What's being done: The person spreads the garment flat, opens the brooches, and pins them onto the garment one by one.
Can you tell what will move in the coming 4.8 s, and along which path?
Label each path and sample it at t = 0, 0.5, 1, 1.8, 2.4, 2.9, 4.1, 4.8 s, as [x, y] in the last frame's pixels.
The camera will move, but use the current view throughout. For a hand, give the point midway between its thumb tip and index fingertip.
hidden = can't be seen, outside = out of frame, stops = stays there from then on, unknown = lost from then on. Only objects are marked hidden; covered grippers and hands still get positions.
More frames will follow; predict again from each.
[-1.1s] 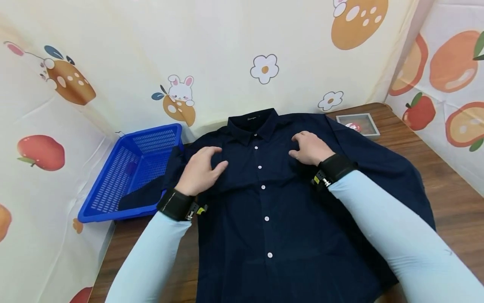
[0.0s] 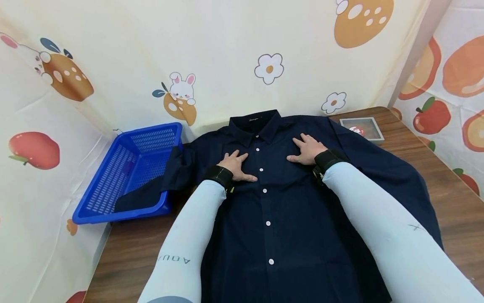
gray display box with clear lid: [362, 130] [362, 130] [362, 130] [362, 130] [362, 130] [362, 130] [364, 127] [360, 108]
round red brooch: [358, 131] [358, 131] [358, 131] [358, 131] [358, 131] [358, 131] [360, 129] [358, 109]

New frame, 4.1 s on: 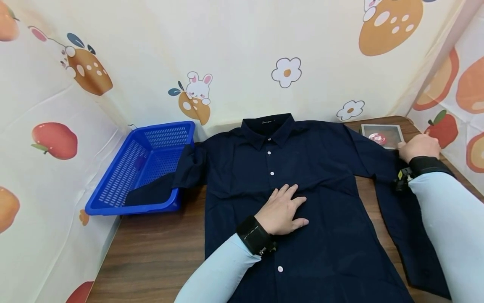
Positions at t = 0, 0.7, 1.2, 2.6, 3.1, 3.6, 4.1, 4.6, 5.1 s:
gray display box with clear lid: [383, 136] [380, 117] [333, 116] [253, 154] [249, 156] [253, 153] stops
round red brooch: [377, 138] [377, 117] [332, 118] [253, 156] [251, 158] [257, 155] stops
right hand: [417, 145] [410, 132] [359, 128] [282, 160] [278, 160] [265, 168] stops

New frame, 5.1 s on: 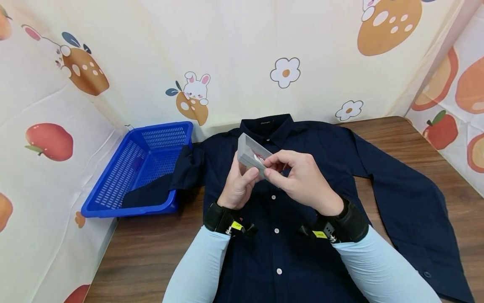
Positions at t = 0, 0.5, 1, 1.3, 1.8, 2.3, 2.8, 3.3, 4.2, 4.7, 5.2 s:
gray display box with clear lid: [254, 155] [256, 156] [255, 157] [247, 154] [251, 155] [256, 154] [256, 155] [262, 149] [263, 139] [256, 136] [261, 136]
round red brooch: [259, 157] [259, 157] [259, 156] [250, 155] [251, 158] [255, 157] [254, 159] [254, 158] [249, 153] [244, 151] [248, 152]
left hand: [253, 153] [254, 154] [252, 153] [239, 147] [241, 146] [244, 147] [253, 149] [249, 147] [235, 144] [230, 145] [235, 145]
right hand: [265, 170] [266, 169] [264, 168] [259, 174] [257, 179] [259, 177] [267, 163] [283, 146] [292, 136] [277, 152] [280, 153]

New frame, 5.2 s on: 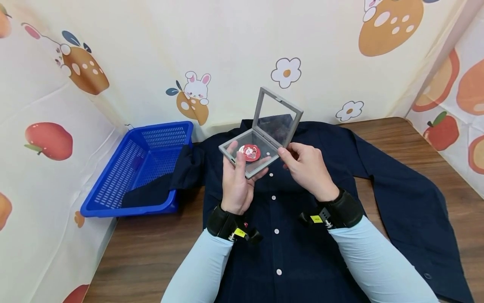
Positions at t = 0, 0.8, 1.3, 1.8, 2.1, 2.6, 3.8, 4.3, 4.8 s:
round red brooch: [249, 152] [259, 153] [260, 157] [259, 162] stops
left hand: [236, 146] [229, 146] [254, 155] [261, 160] [262, 162] [262, 162] [256, 157] [256, 161] [258, 160]
right hand: [281, 153] [289, 148] stops

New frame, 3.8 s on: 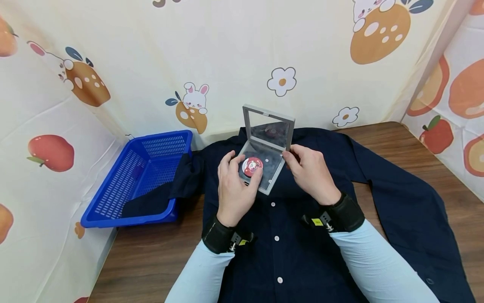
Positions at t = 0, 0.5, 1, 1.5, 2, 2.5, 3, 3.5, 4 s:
gray display box with clear lid: [265, 147] [264, 149] [265, 148] [266, 147] [270, 144] [282, 135] [289, 126] [286, 128] [285, 128]
round red brooch: [253, 167] [253, 169] [254, 169] [250, 167] [238, 164] [235, 167] [248, 172] [258, 181] [272, 199]
left hand: [253, 163] [253, 167] [255, 166] [253, 163] [240, 160] [237, 158] [248, 164] [263, 176] [274, 195]

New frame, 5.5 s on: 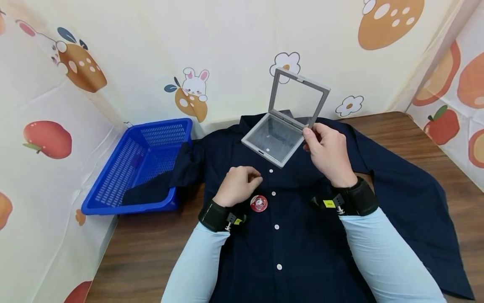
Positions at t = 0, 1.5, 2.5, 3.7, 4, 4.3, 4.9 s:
gray display box with clear lid: [287, 120] [273, 133] [273, 139] [263, 142] [262, 140] stops
left hand: [262, 179] [246, 153] [241, 150] [253, 153] [254, 154] [256, 154] [248, 150]
right hand: [306, 132] [292, 138] [309, 125] [289, 140] [283, 147] [279, 150] [273, 154]

